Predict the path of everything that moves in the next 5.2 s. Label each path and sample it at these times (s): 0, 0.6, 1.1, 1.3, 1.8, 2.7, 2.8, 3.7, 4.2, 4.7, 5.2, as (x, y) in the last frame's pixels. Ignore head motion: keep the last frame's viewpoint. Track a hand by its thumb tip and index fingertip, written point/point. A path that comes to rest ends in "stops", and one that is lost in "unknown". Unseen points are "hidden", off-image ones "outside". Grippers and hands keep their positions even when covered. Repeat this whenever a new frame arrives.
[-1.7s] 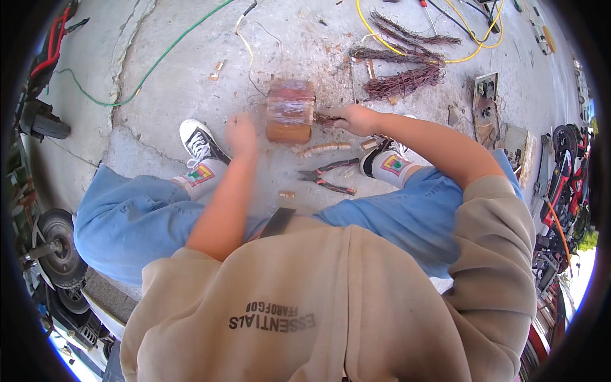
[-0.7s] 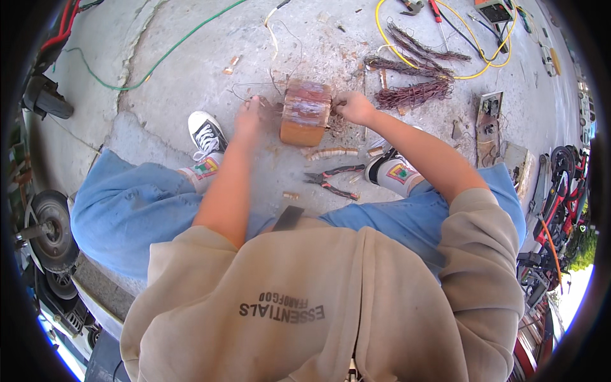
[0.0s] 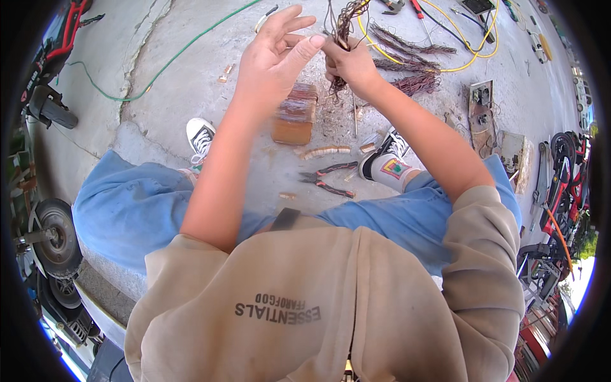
bundle of copper wire strands: (342, 46) (339, 150) (335, 153) (323, 123) (322, 122) (260, 69) (278, 37) (290, 31) (317, 42) (347, 59) (331, 119)
left hand: (304, 30)/(307, 25) (268, 109)/(272, 107) (278, 115)/(283, 111) (280, 117)/(284, 113) (272, 99)/(282, 106) (241, 60)/(239, 42) (255, 37)/(243, 8) (235, 6)/(249, 13) (353, 14)/(338, 42) (329, 28)/(323, 36) (270, 118)/(273, 114)
right hand: (312, 49)/(318, 60) (326, 151)/(338, 151) (332, 157)/(342, 152) (329, 135)/(330, 127) (312, 129)/(316, 119) (244, 87)/(245, 70) (255, 53)/(262, 53) (270, 58)/(281, 46) (286, 73)/(287, 56) (329, 70)/(340, 73) (313, 106)/(310, 112)

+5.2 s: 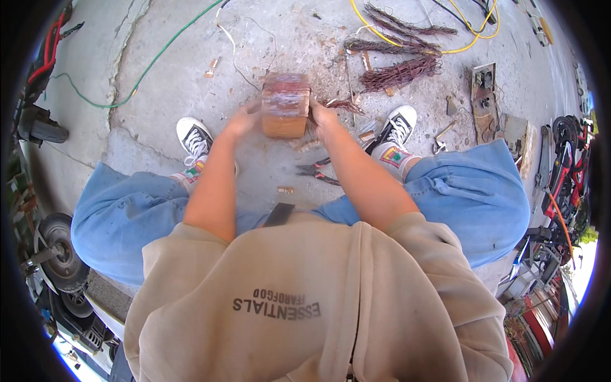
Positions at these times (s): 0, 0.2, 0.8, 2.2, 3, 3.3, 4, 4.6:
bundle of copper wire strands: (327, 106) (325, 100) (322, 99) (281, 41) (266, 45) (410, 8) (380, 93) (364, 141)
left hand: (262, 109)/(266, 104) (266, 105)/(269, 99) (263, 103)/(267, 98) (234, 46)/(250, 36) unknown
right hand: (307, 94)/(304, 100) (316, 95)/(313, 96) (333, 91)/(332, 93) (255, 35)/(259, 47) (208, 15)/(224, 12) unknown

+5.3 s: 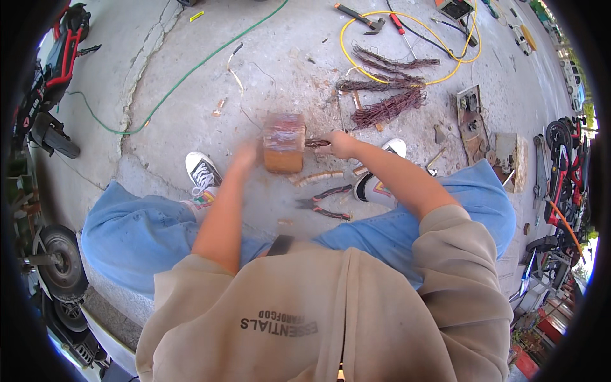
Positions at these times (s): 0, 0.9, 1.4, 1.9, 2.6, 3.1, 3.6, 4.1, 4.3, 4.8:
bundle of copper wire strands: (318, 144) (308, 140) (275, 111) (305, 112) (330, 133) (320, 128) (321, 136) (316, 141) (263, 150) (251, 141)
left hand: (257, 138)/(262, 141) (241, 130)/(248, 136) (274, 89)/(270, 104) (298, 64)/(297, 91) (263, 143)/(267, 138) (270, 148)/(275, 145) (264, 143)/(268, 143) (260, 137)/(263, 143) (259, 129)/(266, 136) (223, 115)/(233, 126)
right hand: (315, 152)/(318, 145) (303, 147)/(299, 145) (266, 136)/(263, 119) (294, 126)/(309, 123) (307, 129)/(301, 133) (307, 134)/(298, 137) (318, 122)/(321, 125) (326, 132)/(324, 134) (315, 137)/(312, 138) (308, 131)/(308, 133)

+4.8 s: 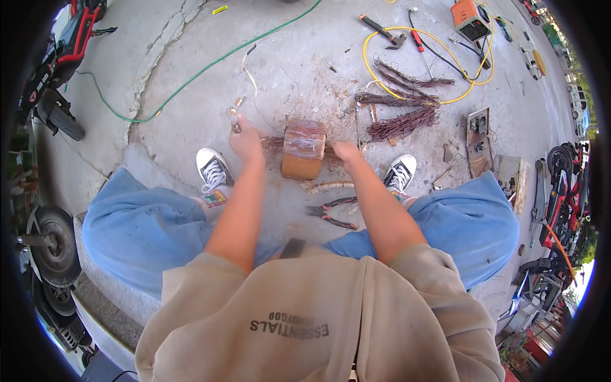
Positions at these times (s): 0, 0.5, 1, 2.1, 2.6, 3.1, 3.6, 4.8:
bundle of copper wire strands: (266, 142) (308, 119) (377, 139) (334, 156) (331, 149) (332, 148) (325, 152) (379, 142)
left hand: (241, 113)/(250, 125) (316, 73)/(311, 101) (314, 95)/(304, 88) (283, 150)/(284, 142) (280, 144)/(284, 141) (285, 144)/(287, 139) (272, 138)/(274, 141) (277, 111)/(276, 109)
right hand: (324, 139)/(323, 141) (291, 134)/(294, 125) (375, 117)/(371, 130) (339, 143)/(331, 150) (336, 136)/(332, 143) (336, 145)/(337, 142) (333, 137)/(327, 141) (383, 126)/(382, 132)

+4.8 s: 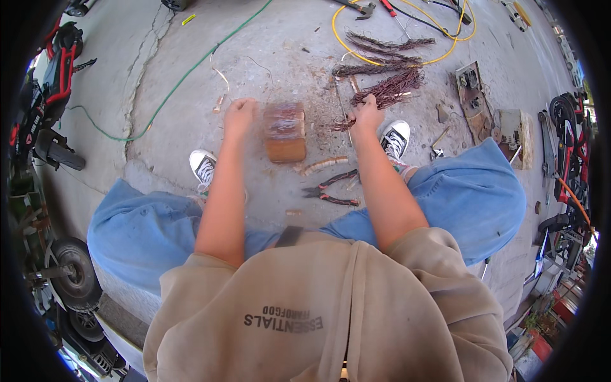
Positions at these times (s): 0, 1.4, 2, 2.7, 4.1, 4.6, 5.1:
bundle of copper wire strands: (363, 113) (259, 140) (259, 141) (148, 130) (202, 84) (272, 87) (362, 133)
left hand: (253, 102)/(254, 100) (227, 124)/(236, 127) (244, 124)/(253, 129) (94, 100)/(119, 136) (176, 62)/(203, 57) (306, 117)/(303, 90) (367, 157)/(360, 155)
right hand: (363, 96)/(363, 102) (310, 127)/(308, 127) (302, 132)/(299, 134) (258, 132)/(255, 90) (237, 0)/(254, 38) (276, 12)/(293, 55) (370, 121)/(361, 107)

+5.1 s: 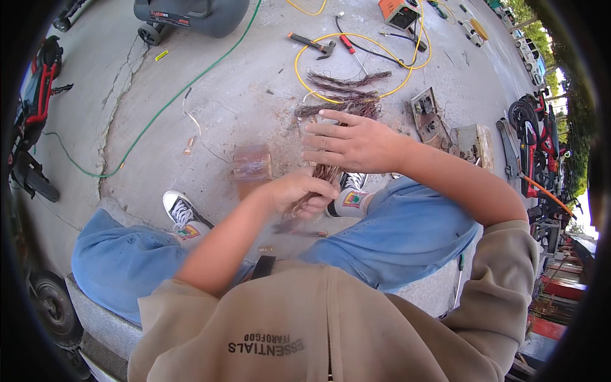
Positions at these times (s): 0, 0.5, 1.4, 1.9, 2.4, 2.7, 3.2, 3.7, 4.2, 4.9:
bundle of copper wire strands: (325, 172) (315, 174) (324, 136) (322, 123) (322, 130) (311, 162) (326, 184) (310, 145) (265, 142) (264, 151)
left hand: (331, 193)/(324, 192) (293, 171)/(296, 158) outside/(247, 338) outside/(245, 336) (272, 297)/(254, 214) (299, 191)/(291, 160) (328, 189)/(320, 174) (326, 138)/(320, 136) (265, 97)/(259, 111) (265, 105)/(263, 137)
right hand: (332, 160)/(323, 149) (309, 190)/(322, 192) (325, 148)/(346, 150) (326, 139)/(341, 141) (319, 144)/(333, 138) (322, 169)/(328, 157) (332, 197)/(332, 173) (305, 156)/(306, 149) (254, 156)/(273, 139) (251, 159)/(252, 157)

